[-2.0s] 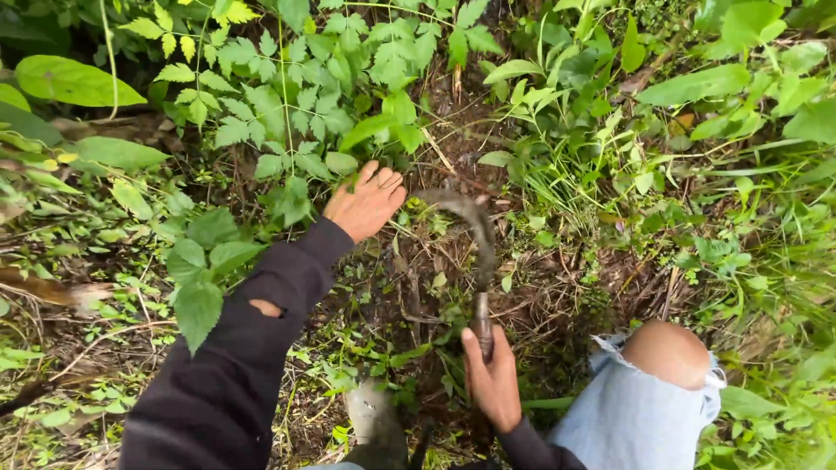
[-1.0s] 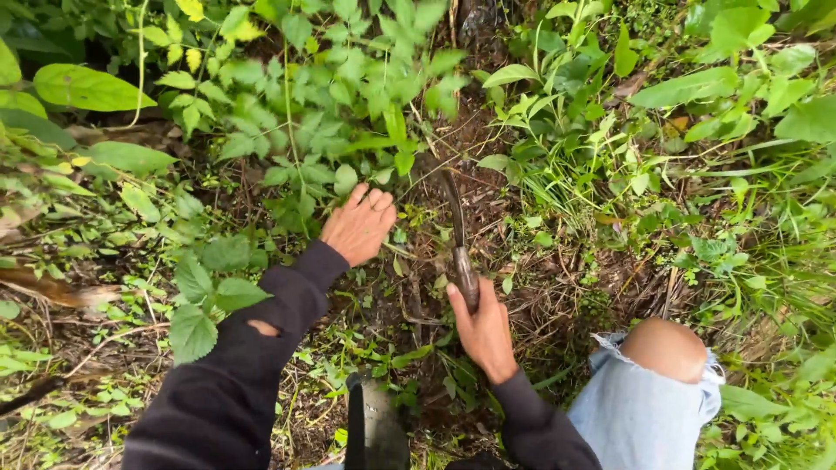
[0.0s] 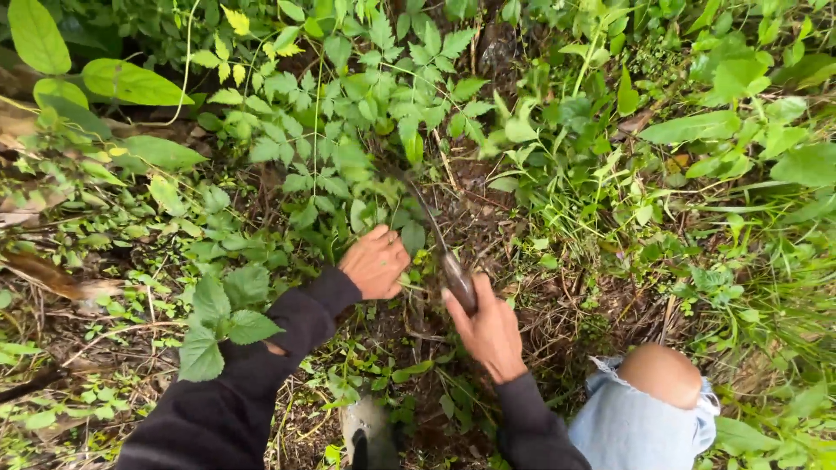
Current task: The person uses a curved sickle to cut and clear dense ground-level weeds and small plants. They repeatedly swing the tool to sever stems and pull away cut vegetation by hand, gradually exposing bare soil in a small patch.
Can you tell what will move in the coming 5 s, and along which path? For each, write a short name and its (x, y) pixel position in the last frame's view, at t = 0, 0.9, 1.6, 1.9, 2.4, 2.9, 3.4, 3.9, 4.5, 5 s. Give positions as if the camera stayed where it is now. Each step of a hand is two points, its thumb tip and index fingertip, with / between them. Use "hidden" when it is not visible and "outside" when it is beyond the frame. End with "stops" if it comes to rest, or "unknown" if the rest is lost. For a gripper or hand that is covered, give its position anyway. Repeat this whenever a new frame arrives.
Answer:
curved metal sickle: (438, 235) (505, 236) (473, 235) (485, 245) (455, 231) (474, 237) (451, 258) (460, 291) (537, 281) (553, 280)
left hand: (400, 275)/(393, 258) (394, 257)/(386, 222) (399, 232)/(409, 219) (396, 228)/(398, 231) (385, 263)/(384, 241) (369, 245)/(367, 227) (376, 230)/(376, 240) (373, 240)/(380, 247) (423, 256)/(424, 267) (438, 253)/(463, 226)
right hand: (448, 302)/(465, 297) (478, 313)/(485, 321) (459, 298)/(466, 306) (469, 309)/(474, 317) (444, 289)/(448, 299) (456, 303)/(465, 314) (448, 314)/(450, 317) (458, 347)/(460, 353) (507, 346)/(507, 351) (516, 341)/(517, 351)

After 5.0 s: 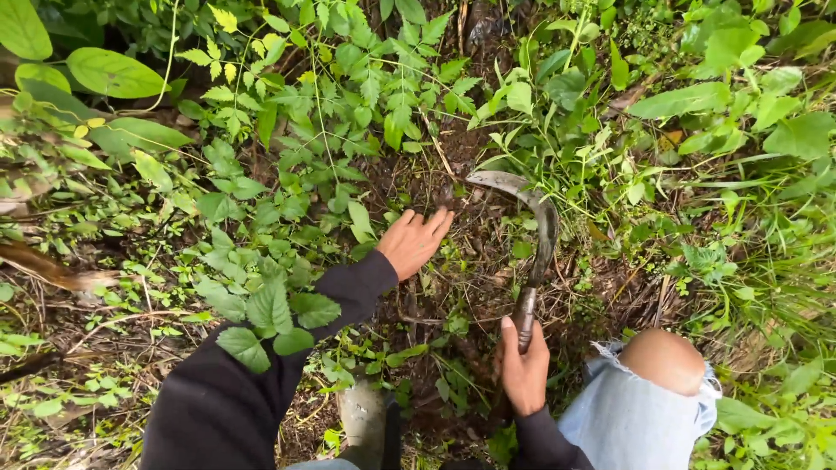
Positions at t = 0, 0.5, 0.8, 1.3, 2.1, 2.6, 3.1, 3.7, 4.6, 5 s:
curved metal sickle: (539, 264) (488, 248) (463, 261) (451, 266) (474, 291) (496, 230) (472, 236) (494, 250) (461, 180) (475, 210)
left hand: (427, 241)/(450, 214) (389, 232)/(392, 239) (378, 230)/(383, 240) (369, 230)/(377, 238) (360, 195)/(367, 203) (414, 214)/(415, 209) (410, 213)/(415, 203) (400, 207)/(413, 204) (397, 193)/(406, 184) (374, 204)/(384, 208)
right hand: (504, 326)/(505, 335) (464, 315)/(468, 321) (455, 324)/(464, 330) (451, 328)/(460, 335) (481, 351)/(497, 348) (473, 274)/(471, 290) (457, 275)/(455, 293) (473, 294)/(471, 307) (448, 234)/(458, 249) (459, 272)/(465, 285)

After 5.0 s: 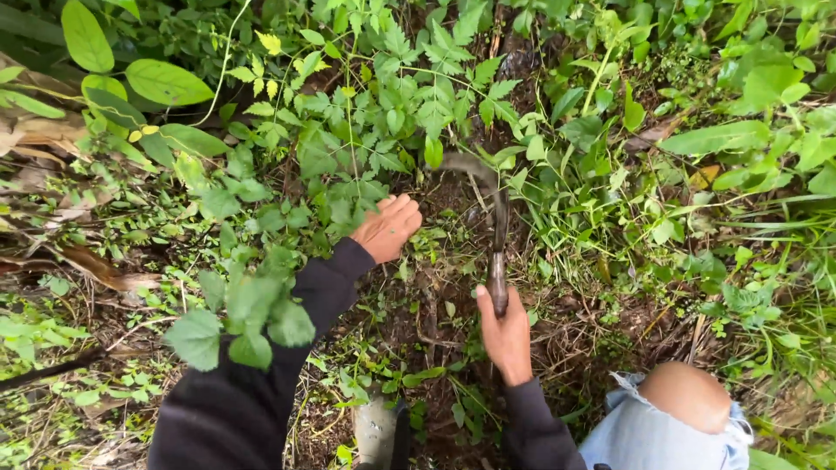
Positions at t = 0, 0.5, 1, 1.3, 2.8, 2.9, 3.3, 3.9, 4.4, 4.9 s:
curved metal sickle: (499, 235) (488, 251) (522, 271) (500, 277) (422, 241) (382, 224) (358, 259) (447, 297) (483, 265) (410, 193)
left hand: (400, 223)/(409, 228) (390, 257)/(398, 255) (397, 284)/(411, 235) (389, 251)/(400, 240) (329, 273)/(330, 274) (339, 285)/(347, 273) (287, 260)/(285, 258) (351, 249)/(354, 250) (367, 258)/(375, 243) (381, 228)/(394, 198)
right hand: (480, 296)/(486, 309) (478, 307)/(478, 315) (498, 336)/(500, 343) (483, 339)/(486, 349) (421, 320)/(429, 324) (393, 295)/(404, 298) (373, 306)/(394, 300) (447, 367)/(455, 371) (476, 337)/(484, 343) (408, 231)/(419, 240)

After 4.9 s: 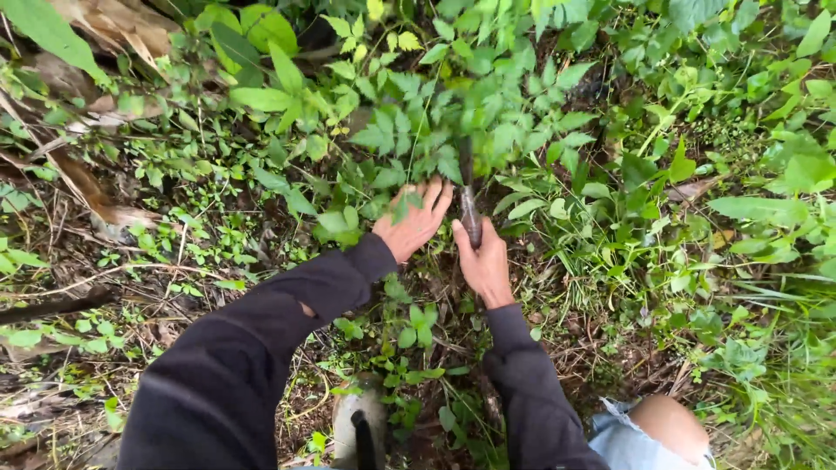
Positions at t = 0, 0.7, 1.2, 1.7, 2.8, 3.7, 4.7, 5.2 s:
curved metal sickle: (468, 189) (468, 217) (476, 289) (575, 256) (521, 228) (453, 197) (538, 286) (549, 307)
left hand: (418, 216)/(441, 190) (378, 190)/(395, 165) (400, 225)/(407, 218) (432, 219)/(430, 214) (400, 181)/(406, 164) (394, 204)/(395, 170) (410, 295)/(427, 280) (439, 282)/(466, 239)
right hand: (457, 227)/(463, 238) (453, 259)/(463, 275) (467, 354)/(466, 364) (524, 299)/(514, 309) (486, 284)/(485, 292) (457, 252)/(475, 260) (507, 340)/(506, 346) (516, 360)/(516, 374)

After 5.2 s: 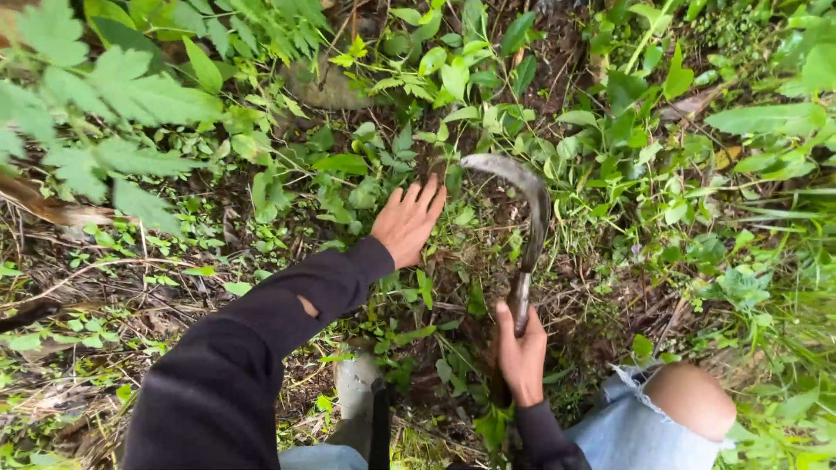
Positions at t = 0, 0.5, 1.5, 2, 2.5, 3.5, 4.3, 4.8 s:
curved metal sickle: (532, 255) (510, 269) (461, 305) (505, 298) (479, 296) (447, 255) (436, 274) (450, 253)
left hand: (418, 240)/(441, 192) (400, 253)/(410, 239) (351, 294)/(364, 264) (381, 295)/(407, 232) (376, 285)/(392, 266) (343, 228)/(349, 194) (328, 238)/(328, 218) (310, 255)/(313, 236)
right hand: (500, 313)/(502, 326) (493, 326)/(492, 331) (456, 353)/(458, 364) (484, 358)/(485, 362) (469, 355)/(469, 361) (424, 310)/(428, 324) (419, 326)/(421, 340) (424, 308)/(426, 323)

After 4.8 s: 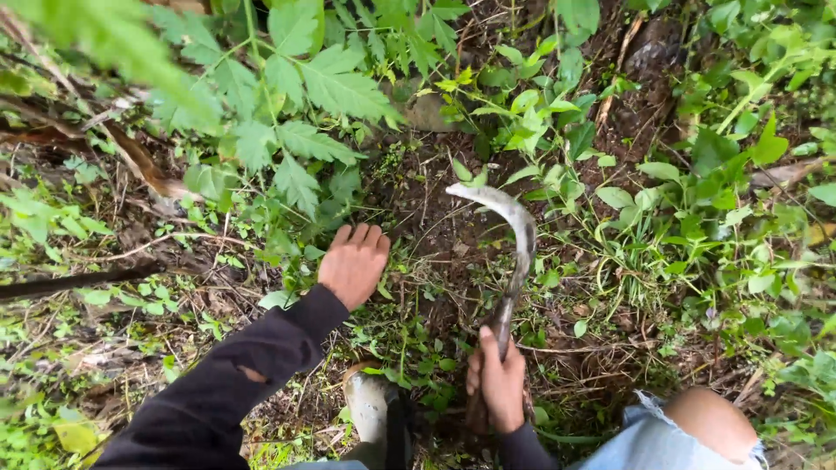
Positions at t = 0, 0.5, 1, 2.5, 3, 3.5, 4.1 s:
curved metal sickle: (516, 281) (531, 284) (495, 293) (462, 322) (458, 288) (439, 272) (438, 296)
left hand: (375, 261)/(380, 243) (409, 256)/(431, 196) (402, 238)/(408, 223) (365, 312)/(370, 243) (352, 272)/(365, 241) (338, 230)/(351, 215) (354, 259)/(365, 190)
right hand: (482, 332)/(480, 348) (489, 333)/(488, 346) (471, 349)/(472, 361) (455, 376)/(457, 388) (445, 341)/(448, 359) (424, 319)/(427, 334) (425, 348)/(422, 353)

